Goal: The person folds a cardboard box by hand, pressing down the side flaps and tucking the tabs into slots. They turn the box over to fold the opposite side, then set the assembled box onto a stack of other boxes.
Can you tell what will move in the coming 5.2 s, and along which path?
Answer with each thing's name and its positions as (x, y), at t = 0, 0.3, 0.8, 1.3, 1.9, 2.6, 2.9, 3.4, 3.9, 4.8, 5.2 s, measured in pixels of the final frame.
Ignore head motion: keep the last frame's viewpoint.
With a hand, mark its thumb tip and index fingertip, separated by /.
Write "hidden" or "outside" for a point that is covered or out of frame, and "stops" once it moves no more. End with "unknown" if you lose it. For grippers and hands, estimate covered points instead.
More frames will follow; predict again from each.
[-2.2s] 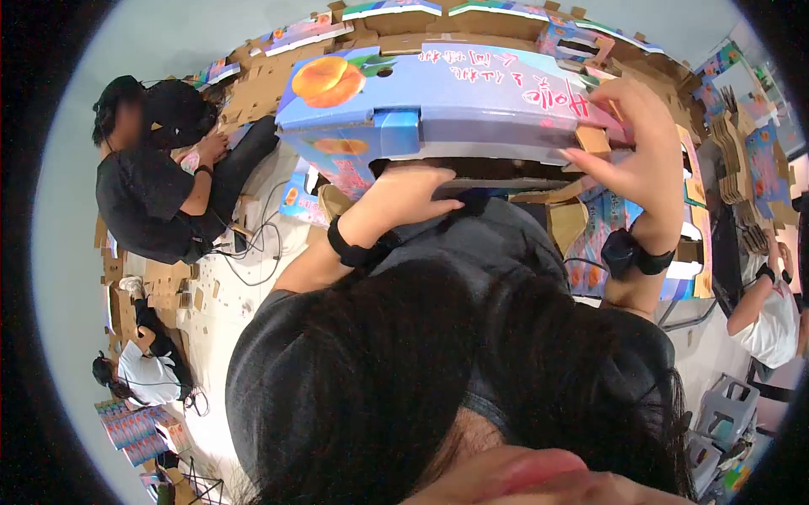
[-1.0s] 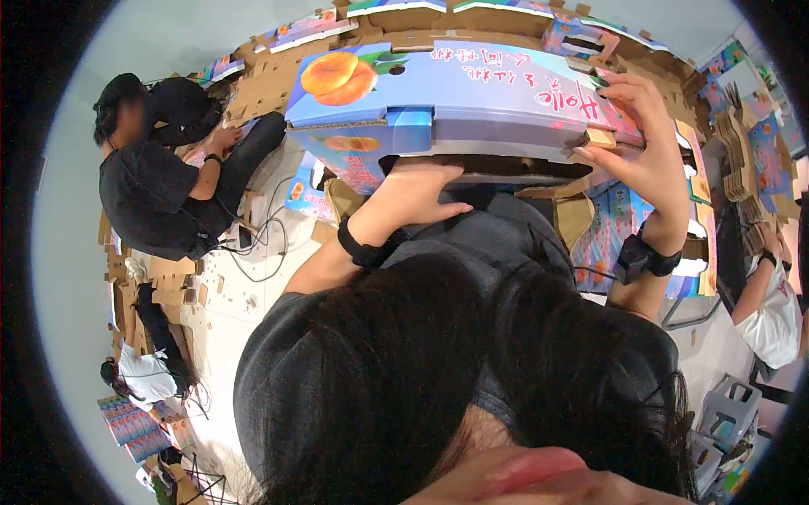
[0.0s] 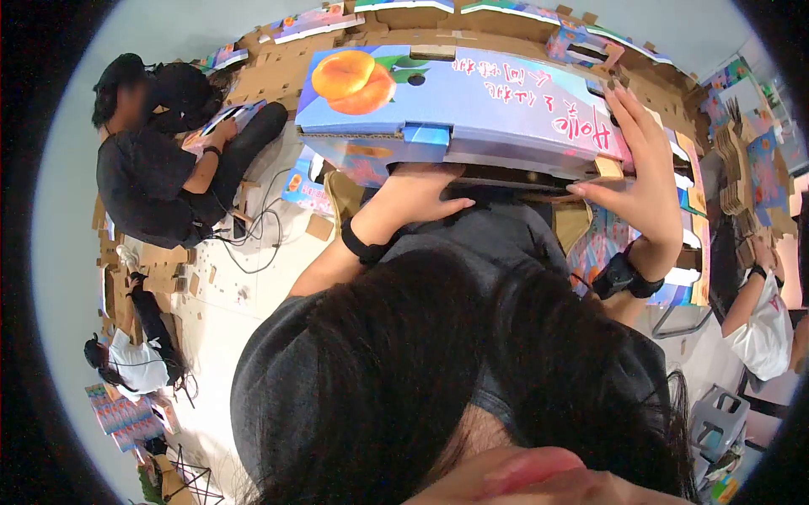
blue and orange peach-print cardboard box: (465, 120) (464, 121) (464, 120) (467, 121) (477, 105) (475, 99) (485, 109) (450, 79) (444, 69) (563, 78) (498, 85)
left hand: (471, 206)/(459, 170) (468, 206)/(462, 167) (469, 204)/(465, 164) (469, 203)/(462, 164) (390, 206)/(398, 183) (436, 124)/(451, 35) (433, 119)/(445, 36) (357, 62)/(357, 30) (339, 75)/(339, 33) (459, 156)/(405, 72) (443, 148)/(415, 104)
right hand: (591, 185)/(613, 93) (592, 192)/(613, 101) (588, 186)/(611, 98) (588, 172)/(609, 99) (589, 157)/(618, 92) (583, 169)/(615, 97) (585, 169)/(624, 96) (638, 148)/(658, 148) (489, 176)/(493, 126) (585, 137)/(621, 105) (555, 121)/(598, 91)

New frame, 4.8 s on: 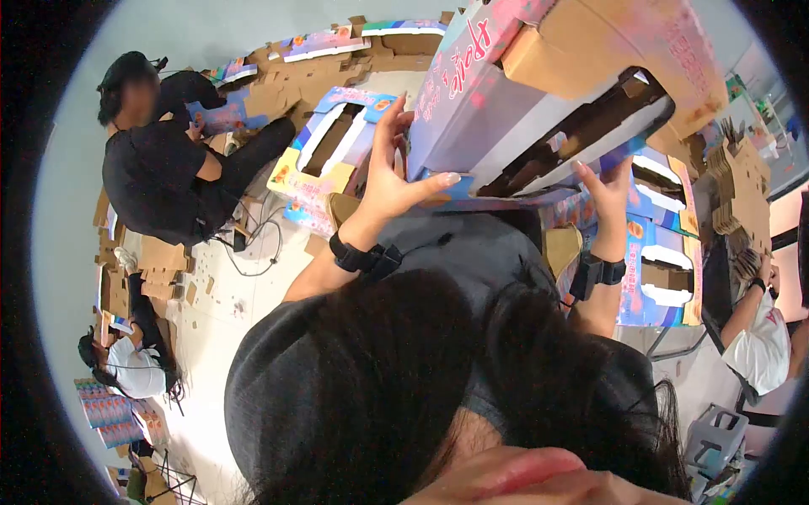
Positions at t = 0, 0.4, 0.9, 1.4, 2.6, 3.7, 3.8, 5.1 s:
blue and orange peach-print cardboard box: (550, 107) (491, 115) (482, 109) (507, 117) (464, 117) (482, 112) (487, 109) (485, 116)
left hand: (452, 180)/(406, 101) (438, 173)/(415, 131) (440, 172)/(410, 140) (455, 195)/(419, 139) (399, 165)/(394, 135) (423, 123)/(419, 121) (425, 123)/(419, 121) (412, 144)/(405, 130)
right hand: (572, 163)/(607, 131) (544, 149)/(585, 119) (495, 201)/(514, 153) (504, 211)/(513, 201) (514, 207)/(542, 151) (544, 190)/(571, 190) (541, 192)/(565, 192) (467, 236)/(449, 186)

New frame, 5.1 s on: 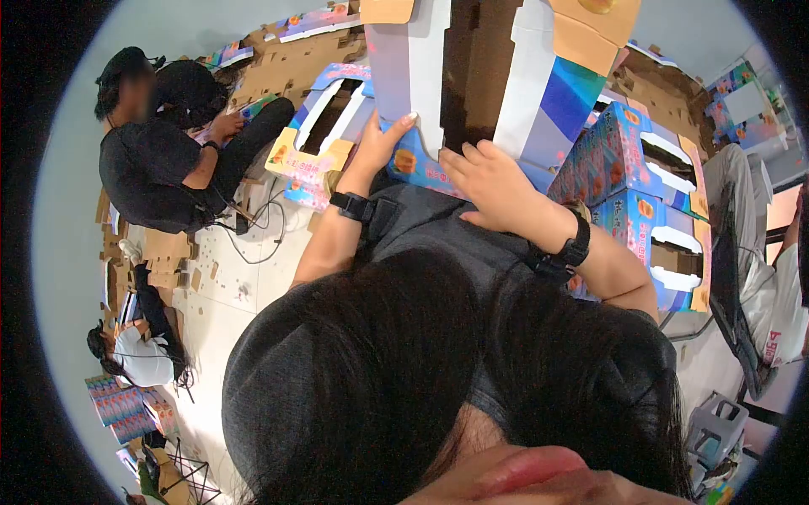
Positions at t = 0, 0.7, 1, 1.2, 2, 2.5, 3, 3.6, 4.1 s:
blue and orange peach-print cardboard box: (487, 86) (492, 85) (497, 86) (498, 82) (503, 87) (553, 100) (570, 104) (585, 137) (569, 116)
left hand: (410, 117)/(402, 103) (418, 134)/(402, 105) (411, 155)/(399, 113) (391, 144)/(387, 106) (407, 170)/(395, 115) (403, 194)/(400, 124) (443, 205)/(424, 117) (444, 253)/(452, 122) (443, 225)/(432, 107)
right hand: (469, 212)/(449, 160) (482, 198)/(500, 188) (596, 182)/(646, 144) (550, 209)/(587, 146) (535, 204)/(553, 149) (552, 212)/(560, 159) (573, 211)/(566, 178) (573, 230)/(564, 217) (557, 211)/(552, 194)

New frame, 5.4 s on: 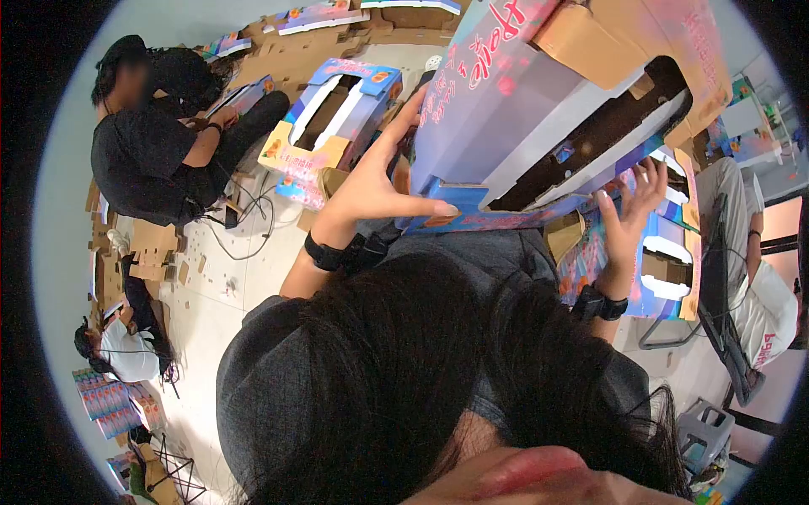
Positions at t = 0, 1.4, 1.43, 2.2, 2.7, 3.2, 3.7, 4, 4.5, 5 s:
blue and orange peach-print cardboard box: (556, 120) (537, 119) (532, 116) (488, 104) (523, 103) (518, 111) (549, 124) (544, 127) (505, 91) (464, 111)
left hand: (447, 211)/(428, 94) (435, 217)/(412, 98) (430, 218)/(409, 101) (409, 192)/(401, 118) (391, 208)/(398, 111) (351, 195)/(372, 99) (343, 106)/(393, 64) (439, 203)/(438, 131) (410, 168)/(395, 105) (349, 182)/(346, 126)
right hand: (598, 191)/(661, 163) (567, 198)/(573, 177) (558, 203)/(565, 180) (532, 200)/(537, 168) (559, 201)/(577, 150) (647, 194)/(639, 138) (661, 163)/(649, 141) (629, 179)/(618, 165) (586, 163)/(577, 148) (564, 173)/(562, 163)

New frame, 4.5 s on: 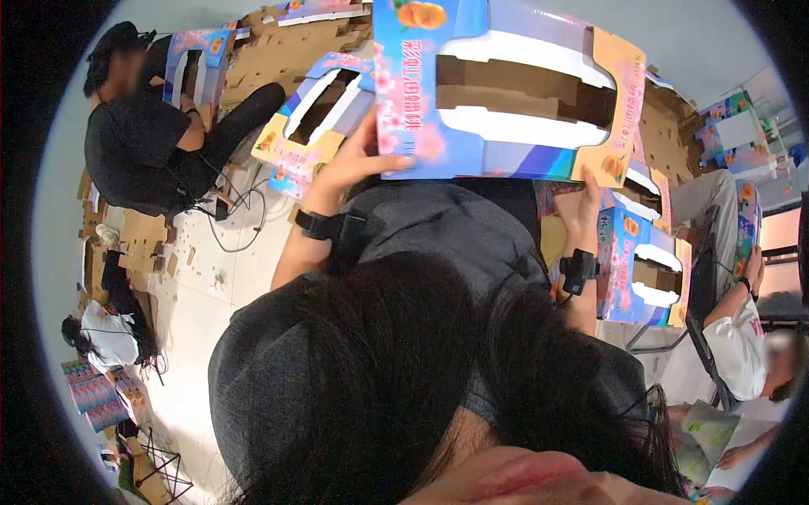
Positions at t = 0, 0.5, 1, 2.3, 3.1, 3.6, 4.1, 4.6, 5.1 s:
blue and orange peach-print cardboard box: (508, 95) (456, 113) (454, 105) (543, 67) (630, 165) stops
left hand: (409, 168)/(396, 102) (345, 179)/(344, 121) (361, 174)/(357, 122) (376, 127)/(380, 105) (389, 136)/(401, 122) (398, 148)/(411, 139) (395, 145)/(409, 138) (390, 145)/(404, 136) (349, 130)/(333, 114)
right hand: (584, 170)/(575, 154) (561, 179)/(559, 168) (553, 181)/(580, 156) (541, 145)/(517, 89) (605, 179)/(608, 159) (603, 183)/(620, 150) (604, 185)/(621, 150) (605, 185)/(618, 152) (594, 172)/(616, 152)

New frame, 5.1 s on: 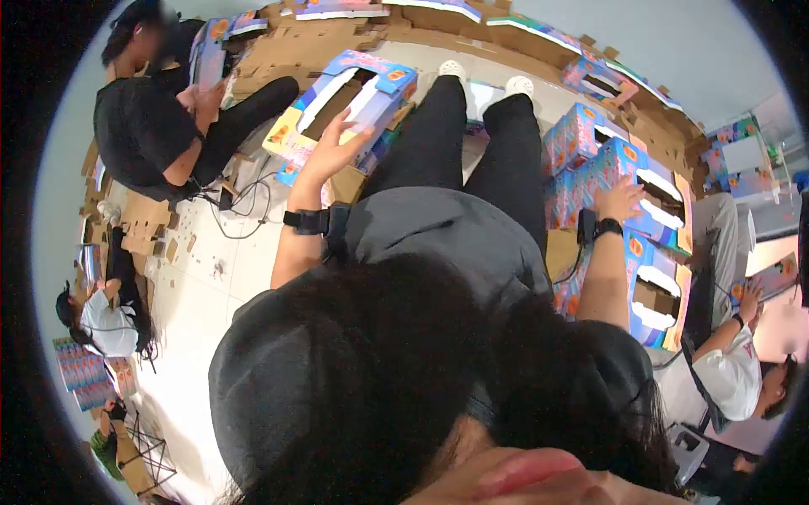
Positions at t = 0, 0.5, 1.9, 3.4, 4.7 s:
blue and orange peach-print cardboard box: (645, 192) (663, 202) stops
blue and yellow peach-print cardboard box: (341, 110) (344, 111) (451, 54) (503, 112) (515, 118)
left hand: (367, 132)/(351, 114) (335, 163)/(325, 128) (405, 133)/(377, 60) (498, 114)/(490, 104) (489, 170)/(487, 130)
right hand: (603, 191)/(626, 173) (545, 191)/(546, 182) (613, 156)/(615, 135) (591, 185)/(616, 164) (572, 141)/(579, 120)

